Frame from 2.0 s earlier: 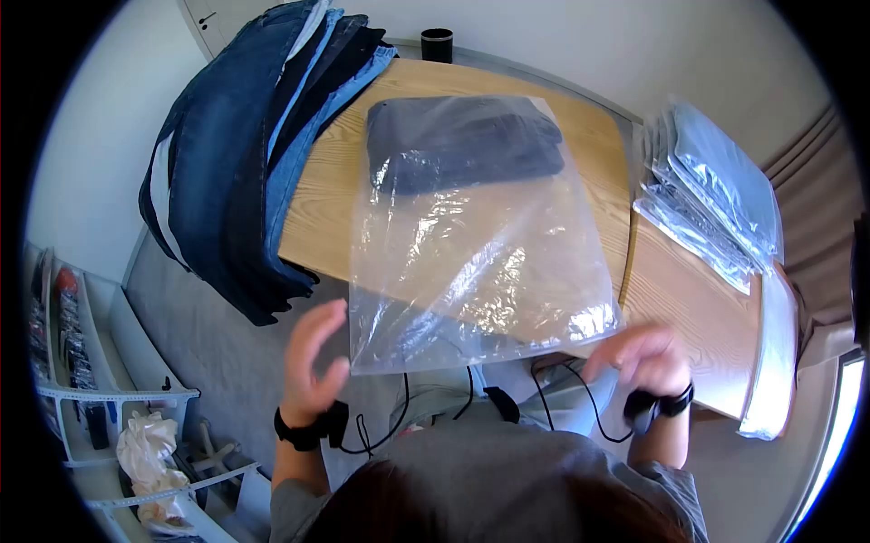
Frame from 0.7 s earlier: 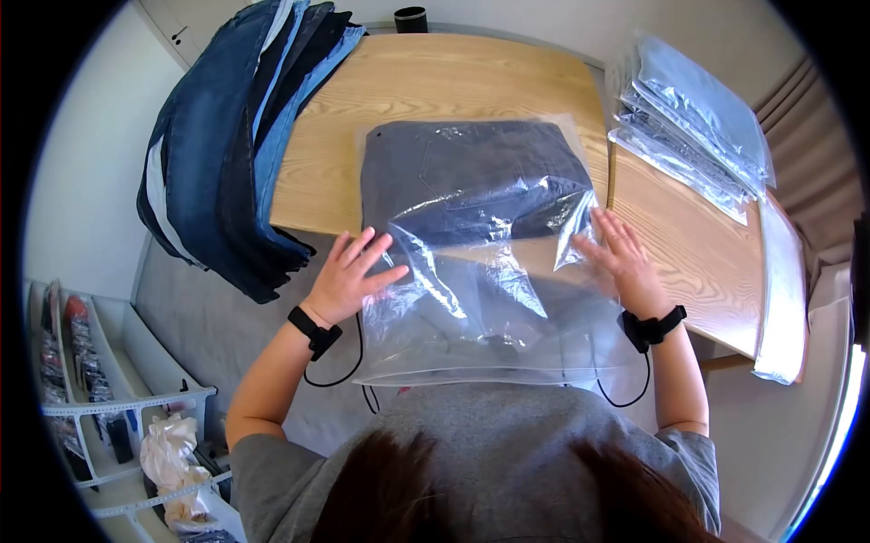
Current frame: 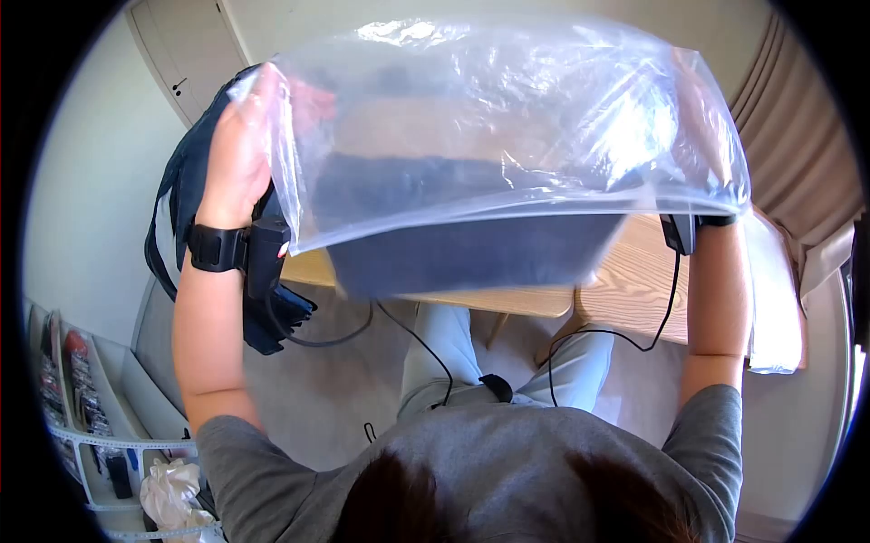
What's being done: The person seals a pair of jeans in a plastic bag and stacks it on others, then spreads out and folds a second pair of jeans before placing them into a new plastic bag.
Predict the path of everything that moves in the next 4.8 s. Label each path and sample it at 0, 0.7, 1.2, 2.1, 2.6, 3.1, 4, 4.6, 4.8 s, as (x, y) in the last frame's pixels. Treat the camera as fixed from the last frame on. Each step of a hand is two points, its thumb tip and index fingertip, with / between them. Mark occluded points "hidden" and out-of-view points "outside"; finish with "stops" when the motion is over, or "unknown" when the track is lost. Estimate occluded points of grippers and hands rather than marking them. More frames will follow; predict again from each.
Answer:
dark grey jeans in clear plastic bag: (483, 190) (495, 257) (493, 261) (495, 244) (498, 240) (501, 254) (499, 248) (503, 242) (505, 243)
left hand: (269, 66)/(297, 83) (365, 238)/(381, 255) (394, 305)/(405, 284) (372, 189)/(395, 214) (355, 235)/(374, 251) (378, 258)/(387, 276) (468, 295)/(489, 250) unknown
right hand: (680, 73)/(656, 66) (636, 240)/(618, 245) (605, 313)/(607, 268) (620, 225)/(605, 229) (626, 282)/(612, 278) (629, 272)/(617, 292) unknown

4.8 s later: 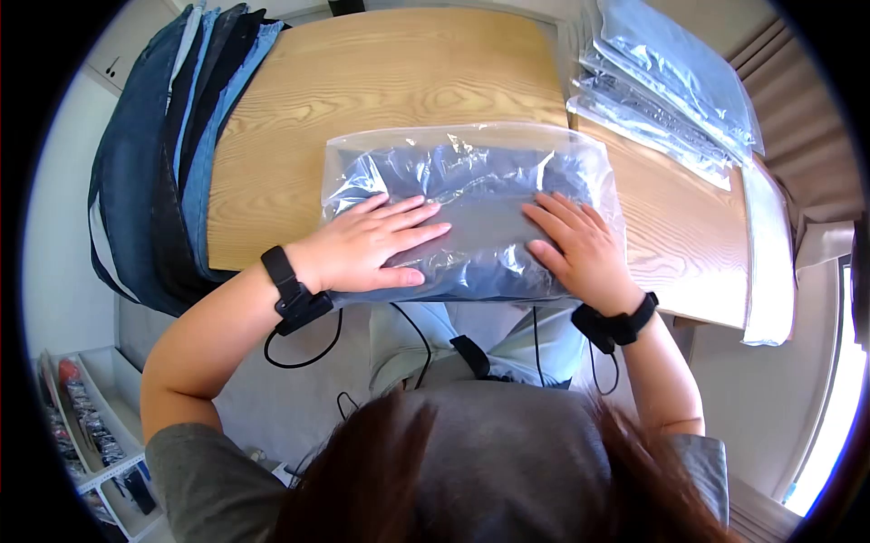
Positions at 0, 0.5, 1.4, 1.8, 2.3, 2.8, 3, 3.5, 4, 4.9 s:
dark grey jeans in clear plastic bag: (473, 213) (463, 214) (465, 210) (474, 215) (466, 218) (472, 221) (475, 189) (463, 165) (448, 202) (443, 207)
right hand: (533, 245)/(533, 206) (550, 247)/(550, 209) (473, 230)/(475, 195) (487, 239)/(495, 201) (577, 311)/(585, 253) (607, 271)/(625, 238) (601, 226)/(634, 176) (640, 186)/(644, 167) (584, 216)/(584, 194) (465, 212)/(468, 154)

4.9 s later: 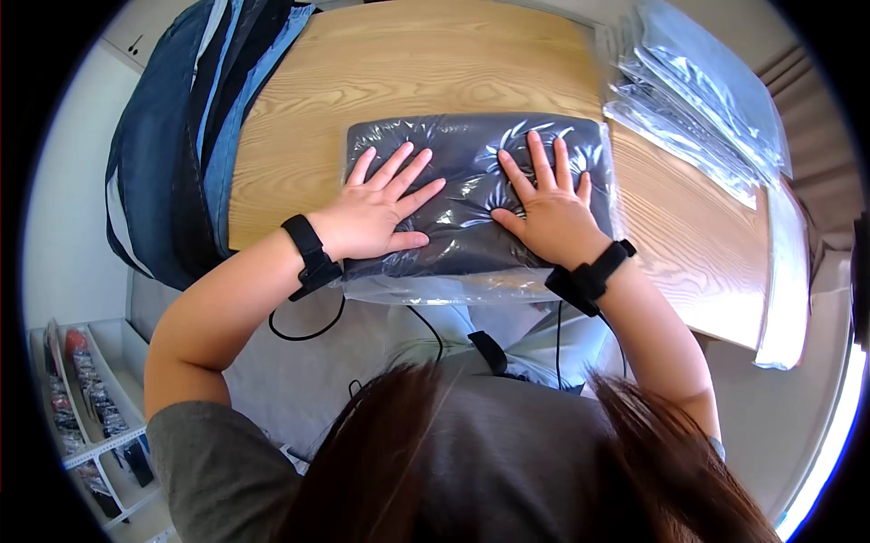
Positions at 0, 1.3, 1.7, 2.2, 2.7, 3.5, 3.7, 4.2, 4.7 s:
dark grey jeans in clear plastic bag: (476, 204) (482, 202) (485, 201) (488, 209) (512, 237) (732, 52) (725, 62) stops
left hand: (420, 238)/(437, 178) (346, 261)/(347, 249) (361, 267)/(359, 267) (330, 252)/(348, 253) (310, 228)/(315, 240) outside (668, 18)/(664, 17) (678, 16)/outside (590, 27)/(573, 11)
right hand: (498, 210)/(504, 152) (601, 247)/(618, 221) (595, 255)/(598, 259) (616, 241)/(605, 231) (661, 233)/(651, 241) (795, 127)/(793, 122) (784, 133)/(781, 131) (794, 128)/(810, 123) (751, 136)/(759, 116)

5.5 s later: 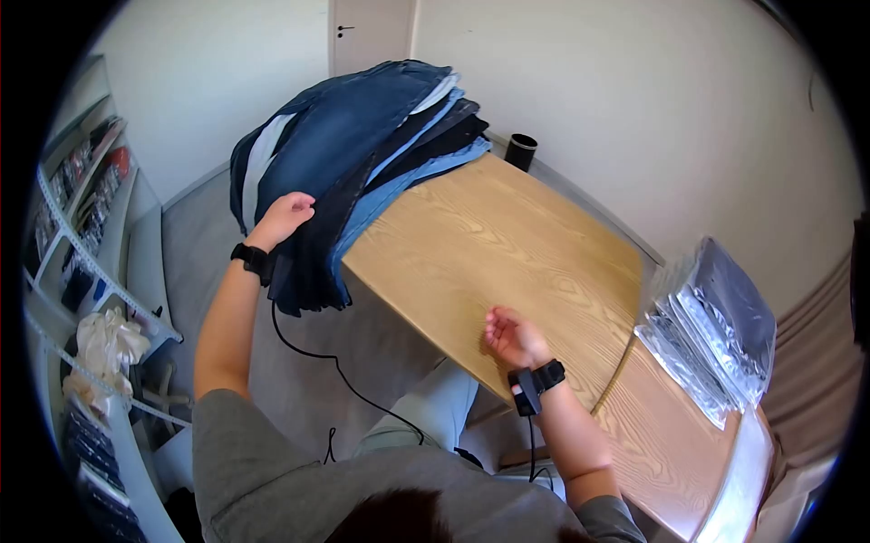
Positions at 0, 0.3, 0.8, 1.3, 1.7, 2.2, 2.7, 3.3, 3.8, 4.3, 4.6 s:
dark blue jeans with tan patch: (340, 133) (340, 134) (347, 124) (363, 203) (359, 211) (355, 214) (360, 229) (360, 204) (316, 293) (336, 289) (361, 250)
left hand: (312, 209)/(313, 199) (321, 197)/(310, 183) (322, 166)/(323, 160) (443, 324)/(449, 315) (399, 315)/(406, 308) (304, 124)/(300, 117) (314, 130)/(296, 120) (333, 120)/(330, 116) (191, 240)/(199, 220) (207, 242)/(217, 231) (344, 283)/(318, 230)
right hand: (497, 307)/(489, 309) (507, 286)/(499, 283) (503, 287)/(493, 288) (451, 307)/(437, 318) (447, 299)/(433, 306) (429, 275)/(425, 270) (441, 260)/(429, 255) (454, 247)/(472, 245) (487, 242)/(478, 239) (456, 219)/(452, 215) (372, 217)/(366, 218)

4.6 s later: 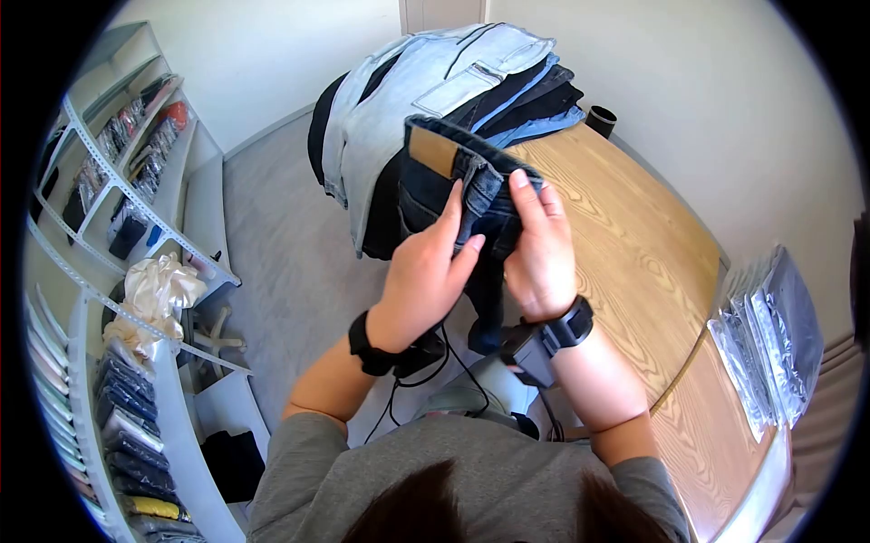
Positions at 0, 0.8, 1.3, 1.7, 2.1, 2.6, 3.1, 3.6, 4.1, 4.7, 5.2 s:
dark blue jeans with tan patch: (462, 204) (460, 225) (451, 244) (425, 226) (380, 213) (240, 239) (232, 250) (723, 303) (592, 319) (593, 351) (645, 378)
left hand: (479, 235)/(456, 176) (517, 277)/(484, 194) (397, 248)/(363, 183) (376, 215)/(365, 181) (314, 197)/(286, 165) (112, 244)/(114, 219) (124, 183)/(124, 160) (382, 31)/(382, 14) (468, 153)/(481, 173) (468, 177)/(461, 195) (456, 174)/(450, 195)
right hand: (520, 171)/(512, 171) (501, 222)/(510, 191) (509, 222)/(501, 186) (514, 169)/(504, 135) (445, 294)/(457, 244) (430, 312)/(440, 265) (456, 302)/(464, 288) (822, 392)/(835, 368) (741, 371)/(745, 342) (651, 523)/(655, 521) (723, 507)/(727, 506)

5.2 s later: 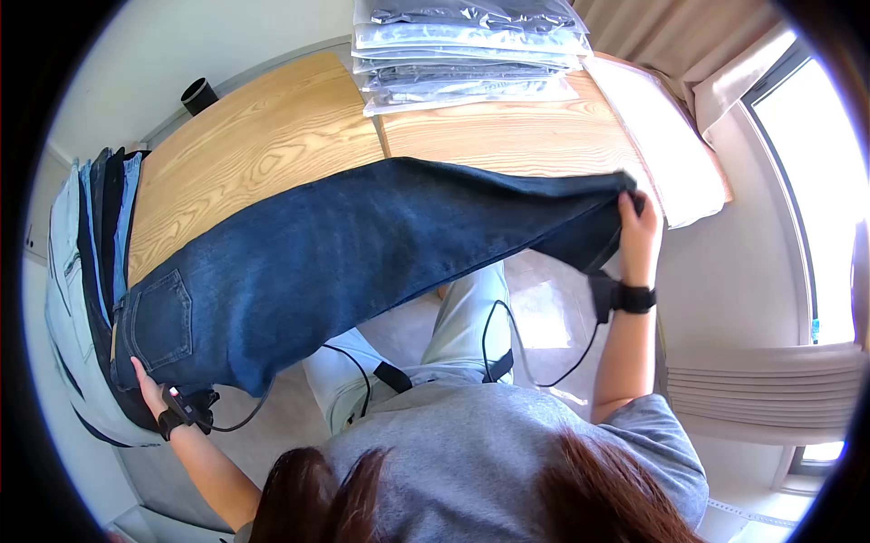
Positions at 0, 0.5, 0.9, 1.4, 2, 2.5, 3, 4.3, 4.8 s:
dark blue jeans with tan patch: (353, 251) (342, 239) (346, 239) (335, 242) (353, 238) (338, 249) (353, 228) (395, 215) (386, 225)
left hand: (131, 352)/(153, 352) (133, 350)/(155, 349) (131, 349)/(155, 349) (132, 351)/(153, 351) (134, 351)/(153, 353) (135, 352)/(158, 347) (138, 302)/(139, 311) (297, 342)/(301, 301) (304, 332)/(301, 301)
right hand: (622, 192)/(625, 186) (603, 173)/(596, 166) (636, 172)/(626, 156) (593, 131)/(589, 162) (579, 120)/(579, 150) (590, 164)/(600, 188) (646, 139)/(649, 139) (638, 175)/(640, 179) (630, 148)/(633, 151)

